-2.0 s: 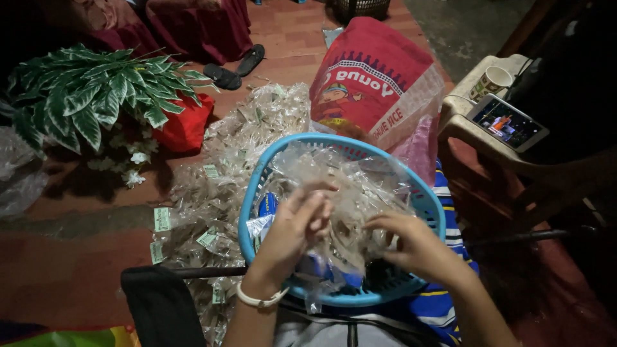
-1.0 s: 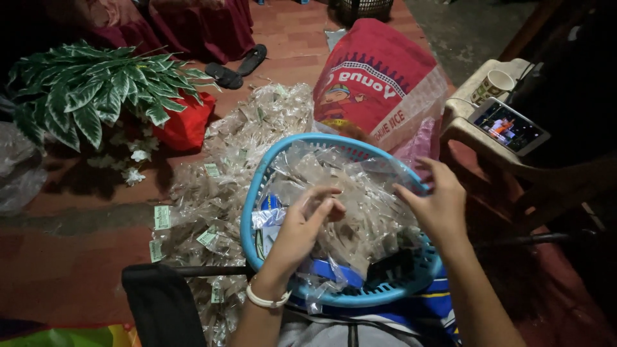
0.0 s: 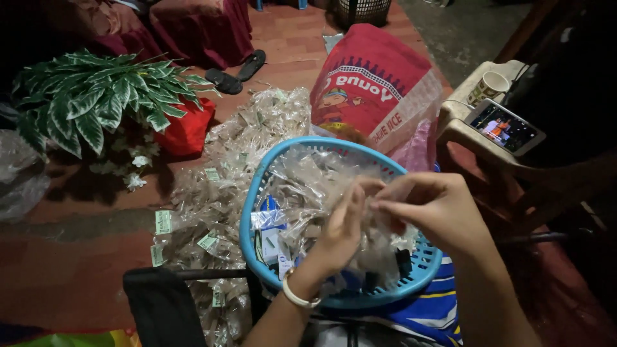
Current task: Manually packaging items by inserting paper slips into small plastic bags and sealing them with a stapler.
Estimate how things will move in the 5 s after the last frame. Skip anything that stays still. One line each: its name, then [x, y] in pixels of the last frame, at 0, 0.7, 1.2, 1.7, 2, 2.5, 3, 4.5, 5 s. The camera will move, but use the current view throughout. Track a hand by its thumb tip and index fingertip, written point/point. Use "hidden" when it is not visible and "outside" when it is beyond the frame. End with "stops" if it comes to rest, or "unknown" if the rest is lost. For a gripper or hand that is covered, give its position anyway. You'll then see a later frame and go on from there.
bunch of small clear plastic bags: [372, 229] [360, 221] [360, 222] [384, 240] [381, 229] [370, 226] [369, 226] [381, 245] [367, 236]
left hand: [364, 194]/[386, 189] [365, 189]/[378, 197] [356, 186]/[379, 186] [385, 206]/[401, 224] [391, 219]/[401, 218] [378, 216]/[384, 225] [375, 220]/[384, 216] [394, 224]/[400, 223] [368, 206]/[383, 210]
right hand: [373, 209]/[377, 203] [416, 239]/[427, 223] [459, 228]/[470, 232] [404, 224]/[411, 201] [411, 210]/[416, 190] [403, 232]/[406, 187] [424, 229]/[430, 222] [405, 226]/[410, 216] [419, 259]/[424, 252]

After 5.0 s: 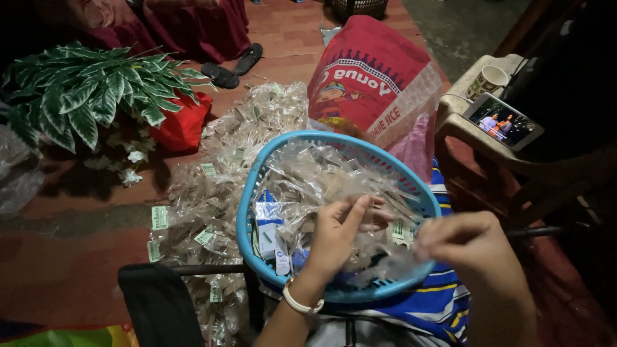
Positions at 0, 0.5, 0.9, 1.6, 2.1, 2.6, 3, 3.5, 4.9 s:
bunch of small clear plastic bags: [366, 231] [376, 250] [380, 242] [378, 240] [359, 236] [352, 237] [367, 242] [379, 238] [328, 229]
left hand: [367, 201]/[382, 205] [386, 218]/[396, 213] [378, 207]/[399, 210] [399, 225]/[392, 207] [367, 204]/[374, 200] [355, 194]/[365, 195] [373, 206]/[381, 211] [381, 212]/[391, 210] [327, 202]/[337, 200]
right hand: [418, 253]/[424, 247] [398, 228]/[403, 219] [404, 215]/[409, 196] [399, 206]/[406, 198] [403, 233]/[403, 228] [395, 228]/[399, 216] [370, 230]/[375, 230] [379, 203]/[382, 187] [399, 239]/[398, 219]

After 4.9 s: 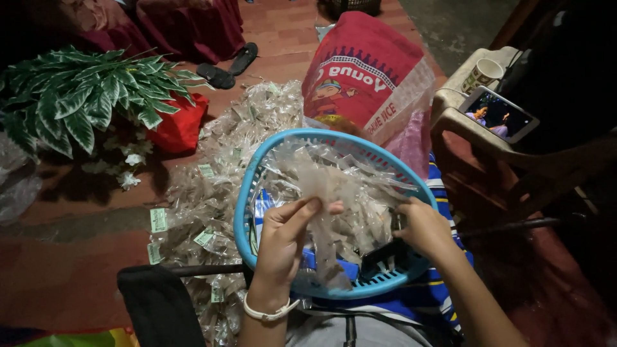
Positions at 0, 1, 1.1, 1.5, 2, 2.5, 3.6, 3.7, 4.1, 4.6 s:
blue stapler: [330, 266] [330, 266] [330, 266] [330, 266] [330, 266] [330, 266] [327, 262] [330, 258] [373, 220] [487, 173]
bunch of small clear plastic bags: [323, 227] [340, 234] [340, 233] [345, 236] [361, 239] [361, 244] [295, 240] [296, 242] [298, 246] [353, 235]
green printed paper slip: hidden hidden [397, 220] [419, 224] [408, 206] [403, 210] [291, 184] [288, 182] [290, 165] [386, 193]
left hand: [322, 200]/[332, 198] [343, 194]/[350, 190] [342, 194]/[349, 192] [351, 195]/[360, 194] [375, 203]/[376, 199] [384, 218]/[384, 206] [278, 197]/[286, 195] [276, 196]/[284, 195] [285, 186]/[291, 187] [356, 206]/[361, 194]
right hand: [397, 235]/[396, 216] [399, 231]/[399, 228] [406, 232]/[403, 226] [419, 222]/[429, 218] [406, 205]/[411, 197] [396, 216]/[400, 201] [326, 277]/[329, 252] [325, 272]/[330, 250] [365, 231]/[365, 224] [451, 172]/[472, 158]

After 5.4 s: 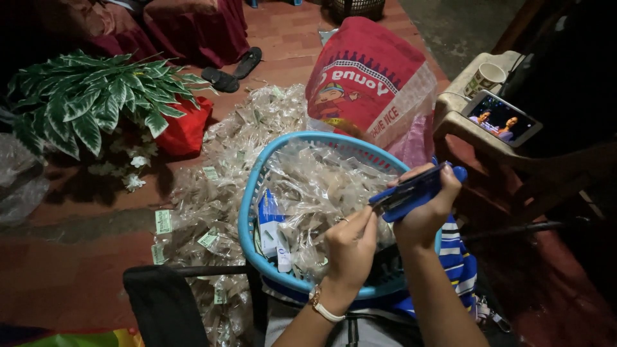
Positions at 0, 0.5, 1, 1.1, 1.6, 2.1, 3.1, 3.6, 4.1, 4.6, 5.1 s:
blue stapler: [417, 191] [421, 190] [408, 320] [401, 320] [418, 324] stops
black hole punch: [388, 262] [388, 262] [388, 262] [388, 262] [393, 267] [407, 233] [415, 206] [411, 215] [440, 210] [455, 268] [440, 285]
bunch of small clear plastic bags: [374, 241] [375, 243] [340, 242] [345, 243] [353, 248] [347, 246] [356, 261] [356, 260] [356, 256] [349, 245] [338, 241]
green printed paper slip: [384, 203] [386, 204] [330, 180] [340, 184] [365, 200] [359, 195] [378, 216] [380, 215] [381, 209] [354, 188] [328, 174]
left hand: [374, 211]/[376, 216] [369, 221]/[373, 208] [322, 196]/[321, 219] [331, 198]/[330, 220] [353, 210]/[343, 233] [349, 206]/[338, 232] [365, 227]/[368, 210] [371, 231]/[375, 216] [364, 225]/[368, 219] [339, 200]/[328, 229] [320, 191]/[318, 194]
right hand: [448, 170]/[404, 181] [456, 162]/[411, 179] [391, 337]/[411, 329] [388, 336]/[404, 328] [397, 274]/[382, 249] [407, 218]/[405, 216] [402, 228]/[415, 190] [398, 219]/[422, 210] [458, 198]/[454, 200] [469, 232]/[461, 270] [447, 247]/[456, 286]

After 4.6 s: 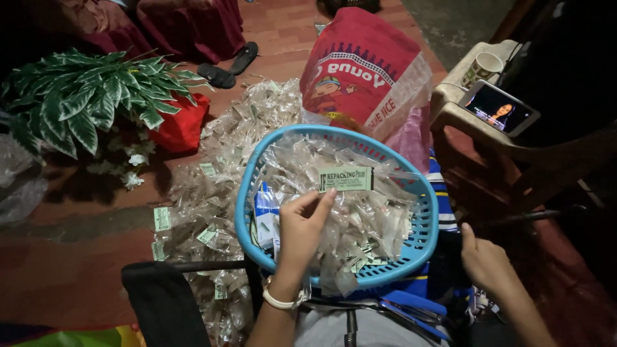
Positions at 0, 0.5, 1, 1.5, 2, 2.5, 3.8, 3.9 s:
black hole punch: [451, 258] [436, 275] [432, 278] stops
bunch of small clear plastic bags: [339, 236] [329, 232] [346, 222] [346, 222] [346, 222] hidden hidden hidden
green printed paper slip: [345, 179] [320, 167] [342, 169] [342, 169] [342, 169] hidden hidden hidden
bunch of small clear plastic bags: hidden hidden hidden hidden [387, 167] [390, 189] [341, 216] [358, 223]
left hand: [334, 193]/[323, 222] [315, 185]/[313, 188] [332, 189]/[311, 158] [349, 197]/[341, 169] [357, 202]/[352, 175] [403, 192]/[398, 164] [337, 177]/[356, 172] [353, 177]/[376, 170]
right hand: [466, 223]/[458, 261] [444, 239]/[453, 277] [380, 219]/[399, 158] [355, 181]/[352, 144] [379, 154]/[379, 148] [385, 194]/[382, 182] [404, 209]/[401, 207] [390, 216]/[388, 216]

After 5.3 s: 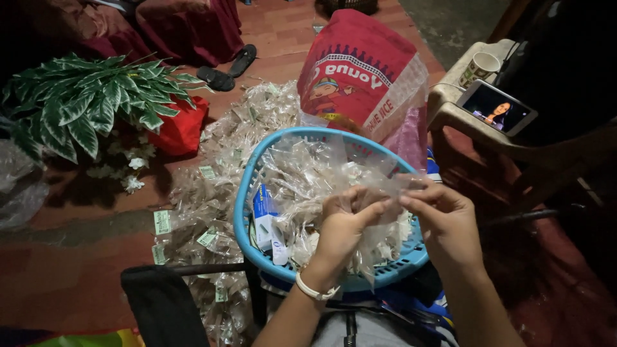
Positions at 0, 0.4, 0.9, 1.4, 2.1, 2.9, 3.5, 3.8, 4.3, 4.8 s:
bunch of small clear plastic bags: [378, 222] [378, 220] [359, 208] [383, 223] [384, 222] [384, 217] [315, 224] [306, 232] [302, 228] [340, 223]
green printed paper slip: hidden hidden hidden hidden hidden hidden hidden [369, 193] [403, 179] [425, 230]
left hand: [395, 202]/[389, 196] [402, 215]/[398, 202] [378, 200]/[368, 201] [394, 205]/[392, 195] [380, 197]/[392, 215] [385, 210]/[387, 188] [300, 195]/[312, 192] [288, 194]/[302, 190] [288, 194]/[300, 188] [341, 192]/[351, 188]
right hand: [399, 199]/[408, 192] [420, 175]/[431, 172] [600, 261]/[592, 251] [390, 198]/[400, 185] [392, 193]/[402, 174] [395, 186]/[405, 173] [376, 179]/[374, 169] [365, 201]/[359, 188] [405, 194]/[396, 173] [432, 239]/[449, 231]

